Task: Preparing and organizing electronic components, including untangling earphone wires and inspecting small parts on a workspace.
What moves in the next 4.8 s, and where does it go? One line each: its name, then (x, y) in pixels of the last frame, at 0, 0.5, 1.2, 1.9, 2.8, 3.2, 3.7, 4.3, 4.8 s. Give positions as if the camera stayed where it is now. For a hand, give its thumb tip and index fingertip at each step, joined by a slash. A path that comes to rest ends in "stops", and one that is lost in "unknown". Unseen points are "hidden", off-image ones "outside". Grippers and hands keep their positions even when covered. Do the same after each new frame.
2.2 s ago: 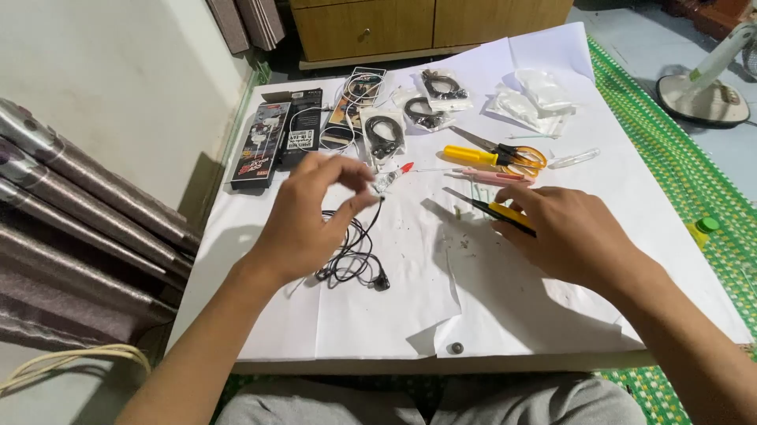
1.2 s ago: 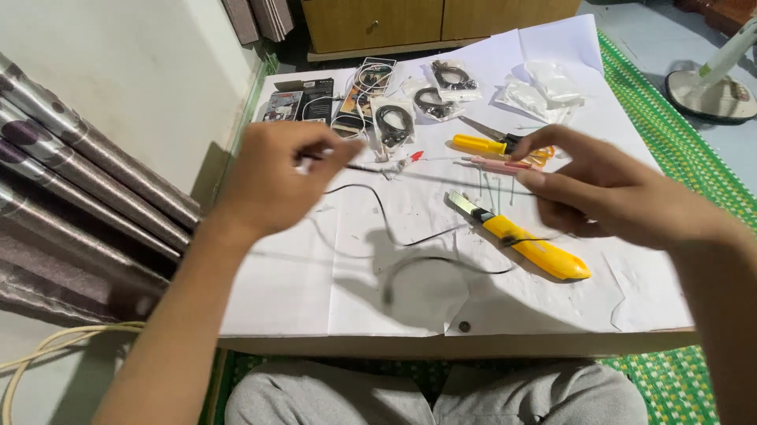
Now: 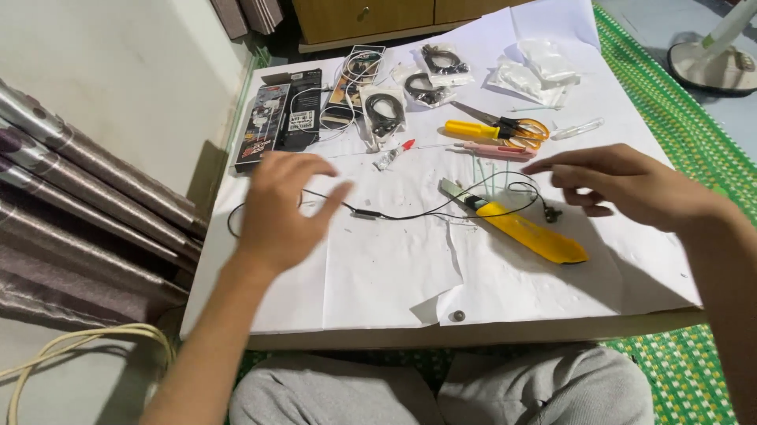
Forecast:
black wired earphones: (373, 215) (340, 213) (326, 211) (345, 217) (333, 207) (333, 211) (336, 213) (333, 216) (341, 222)
yellow utility knife: (518, 226) (518, 226) (493, 222) (570, 198) (598, 219) stops
small clear plastic tube: (577, 129) (577, 129) (577, 129) (577, 129) (571, 130) (603, 128) (560, 105) (489, 169) (483, 163)
left hand: (349, 188)/(335, 177) (459, 183)/(470, 180) (396, 121)/(435, 117) (451, 167)/(479, 159) (461, 172)/(467, 144) (449, 168)/(453, 149) (465, 210)/(470, 173) (456, 184)/(463, 175) (401, 129)/(382, 112)
right hand: (559, 174)/(529, 180) (509, 173)/(478, 159) (456, 229)/(448, 217) (543, 199)/(547, 168) (592, 141)/(577, 126) (607, 135)/(598, 134) (543, 129)/(551, 122) (463, 181)/(463, 193) (464, 182)/(457, 185)

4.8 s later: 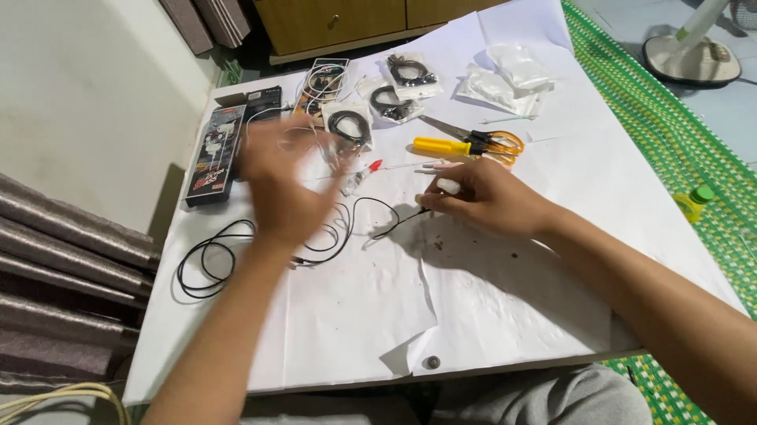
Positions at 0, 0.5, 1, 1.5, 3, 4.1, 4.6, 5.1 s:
black wired earphones: (300, 257) (293, 256) (296, 253) (277, 255) (280, 255) (284, 260) stops
small clear plastic tube: (447, 185) (455, 185) (481, 158) (455, 209) (448, 181) (429, 221) (435, 217) (436, 212)
earphone box with printed picture: (216, 151) (205, 132) (455, 256) (431, 269) (424, 272) stops
left hand: (357, 153)/(334, 135) (218, 159)/(167, 138) (426, 313)/(429, 246) (428, 262)/(406, 218) (393, 202)/(396, 228) (417, 219)/(378, 214) (411, 207)/(376, 209) (404, 200)/(367, 205)
right hand: (431, 205)/(424, 207) (427, 200)/(437, 208) (448, 177)/(444, 184) (423, 240)/(420, 237) (461, 153)/(446, 176) (436, 221)/(427, 212) (430, 218)/(424, 207) (427, 214)/(422, 199)

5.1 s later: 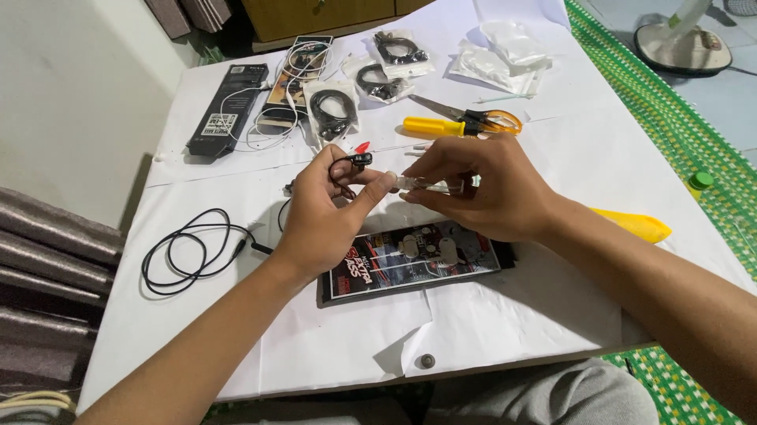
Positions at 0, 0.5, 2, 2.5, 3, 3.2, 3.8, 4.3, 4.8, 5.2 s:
small clear plastic tube: (428, 184) (425, 194) (454, 193) (432, 197) (430, 204) (429, 206) (441, 205) (439, 200) (499, 116) (482, 139)
left hand: (391, 178)/(350, 183) (390, 179)/(357, 186) (418, 208)/(396, 192) (388, 238)/(389, 130) (386, 238)/(390, 125) (394, 237)/(389, 128) (394, 236)/(389, 126) (398, 235)/(389, 127) (413, 227)/(386, 125) (411, 233)/(424, 189)
right hand: (417, 193)/(411, 176) (415, 201)/(398, 181) (433, 224)/(428, 182) (443, 211)/(428, 191) (441, 211)/(430, 197) (438, 210)/(425, 198) (438, 208)/(418, 193) (441, 205)/(423, 192) (486, 113)/(475, 83) (449, 159)/(464, 147)

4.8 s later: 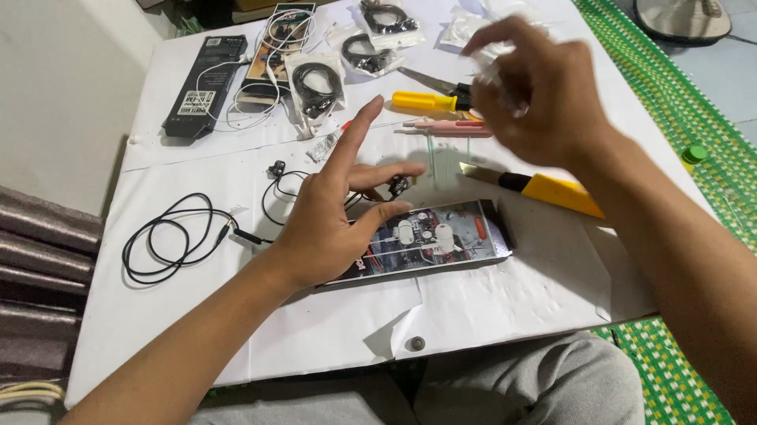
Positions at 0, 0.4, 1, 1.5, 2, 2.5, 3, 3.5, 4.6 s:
small clear plastic tube: (497, 85) (489, 108) (471, 133) (456, 155) stops
plastic bag of black earphones: (471, 32) (471, 32) (471, 32) (470, 27) outside (435, 37) stops
pink tweezers: (450, 128) (450, 128) (450, 128) (450, 128) (450, 128) (450, 128) (450, 128) (454, 124) (454, 163)
left hand: (406, 207)/(375, 98) (404, 214)/(417, 168) (417, 223)/(424, 205) (408, 229)/(417, 216) (407, 228)/(416, 216) (409, 229)/(414, 217) (411, 228)/(414, 212) (404, 222)/(408, 211) (396, 209)/(412, 194)
right hand: (483, 83)/(471, 49) (443, 133)/(459, 120) (495, 96)/(507, 89) (479, 57)/(478, 31) outside outside (459, 134)/(482, 130) (456, 140)/(461, 125) (447, 185)/(448, 181)

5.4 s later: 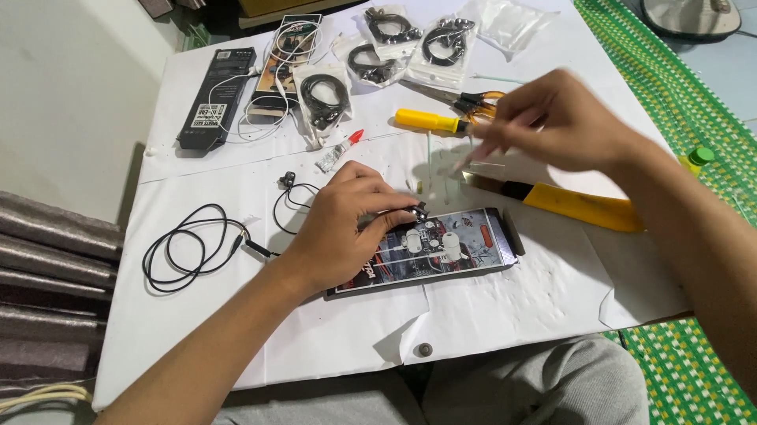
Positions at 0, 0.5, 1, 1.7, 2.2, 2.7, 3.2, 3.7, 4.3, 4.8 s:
pink tweezers: (497, 139) (499, 144) hidden hidden hidden (519, 143) hidden hidden hidden hidden
orange-handled scissors: (466, 103) (466, 103) (466, 100) (466, 96) (469, 86) stops
right hand: (481, 139)/(490, 152) (477, 141)/(462, 120) (441, 155)/(446, 141) (464, 160)/(473, 142) (467, 149)/(491, 150) (497, 163)/(496, 158) (499, 163)/(489, 155) (509, 148)/(508, 146) (508, 157)/(497, 151) (493, 173)/(468, 157)

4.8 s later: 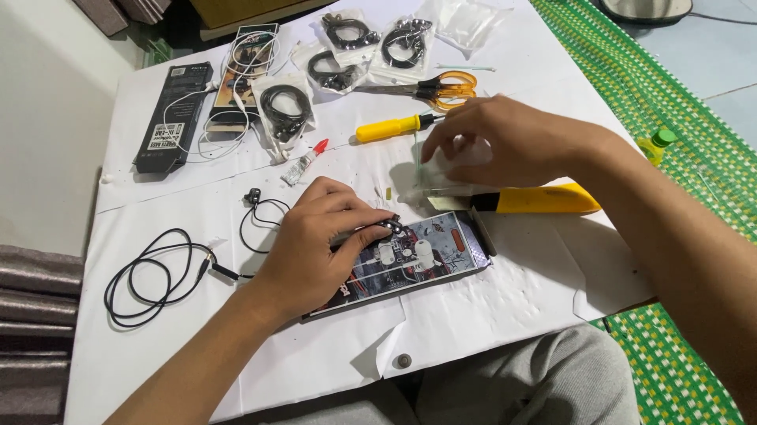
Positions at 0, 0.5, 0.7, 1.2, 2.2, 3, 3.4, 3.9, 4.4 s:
green cotton swab: (427, 161) (428, 154) (428, 152) (438, 157) (400, 202) (390, 198) (392, 193) (397, 196) (407, 194)
left hand: (377, 232)/(393, 222) (380, 233)/(393, 223) (380, 232)/(394, 222) (380, 233)/(394, 223) (373, 225)/(384, 211) (370, 221)/(378, 204) (363, 220)/(375, 208) (365, 219)/(367, 212) (364, 217)/(366, 210)
right hand: (459, 177)/(433, 162) (451, 161)/(456, 158) (456, 154)/(458, 152) (448, 161)/(446, 158) (419, 193)/(399, 164) (397, 197)/(409, 219) (404, 196)/(408, 207) (405, 207)/(406, 216) (405, 209)/(399, 211)

